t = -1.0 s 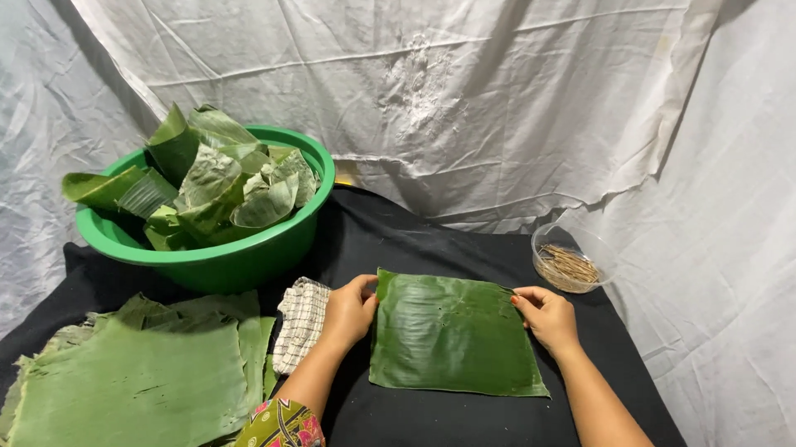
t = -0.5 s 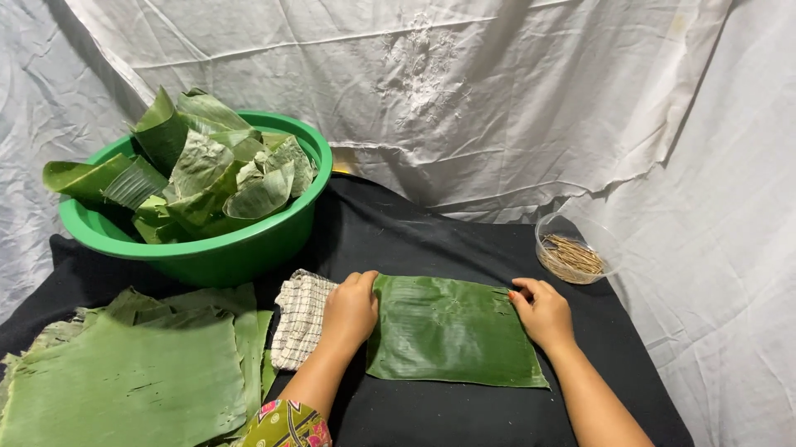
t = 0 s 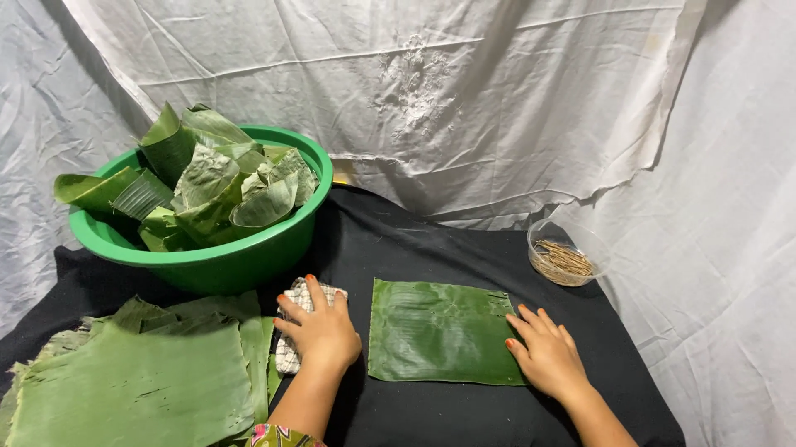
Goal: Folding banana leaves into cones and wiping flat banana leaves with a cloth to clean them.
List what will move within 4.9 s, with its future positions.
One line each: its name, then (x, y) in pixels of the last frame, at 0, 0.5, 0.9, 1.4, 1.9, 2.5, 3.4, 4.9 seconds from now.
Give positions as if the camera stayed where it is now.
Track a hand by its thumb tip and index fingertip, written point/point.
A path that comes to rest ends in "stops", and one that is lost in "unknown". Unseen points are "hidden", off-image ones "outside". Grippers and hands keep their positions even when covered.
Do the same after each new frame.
white checked folded cloth: (308, 323) (326, 310) (419, 337) (447, 339) (439, 335) (404, 331) (404, 322) (405, 319)
left hand: (347, 333)/(337, 295) (348, 310)/(336, 272) (451, 332)/(431, 294) (480, 333)/(462, 302) (469, 334)/(462, 306) (434, 322)/(422, 298) (433, 316)/(420, 290) (439, 309)/(421, 284)

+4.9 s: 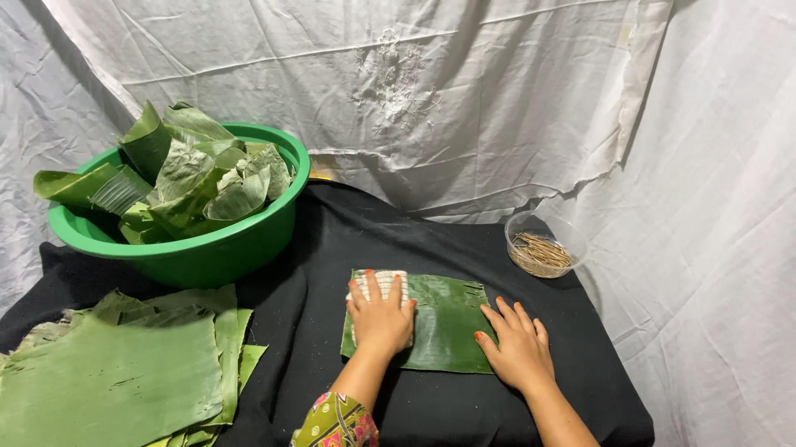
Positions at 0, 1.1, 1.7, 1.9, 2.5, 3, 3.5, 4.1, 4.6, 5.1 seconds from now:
white checked folded cloth: (379, 309) (373, 308) (413, 319) (390, 318) (392, 320) (390, 327) (386, 327) (418, 332) (418, 332) (400, 325)
left hand: (411, 299)/(397, 276) (403, 302)/(390, 278) (441, 317)/(432, 289) (421, 311)/(409, 285) (423, 313)/(411, 286) (420, 323)/(410, 294) (419, 320)/(404, 292) (363, 330)/(365, 300) (360, 341)/(354, 306) (357, 342)/(352, 306)
right hand: (480, 333)/(483, 307) (479, 335)/(482, 308) (479, 334)/(482, 308) (479, 335)/(482, 307) (478, 334)/(482, 308) (478, 334)/(482, 307) (477, 334)/(481, 308) (478, 335)/(481, 308) (476, 335)/(480, 308) (376, 326)/(388, 294)

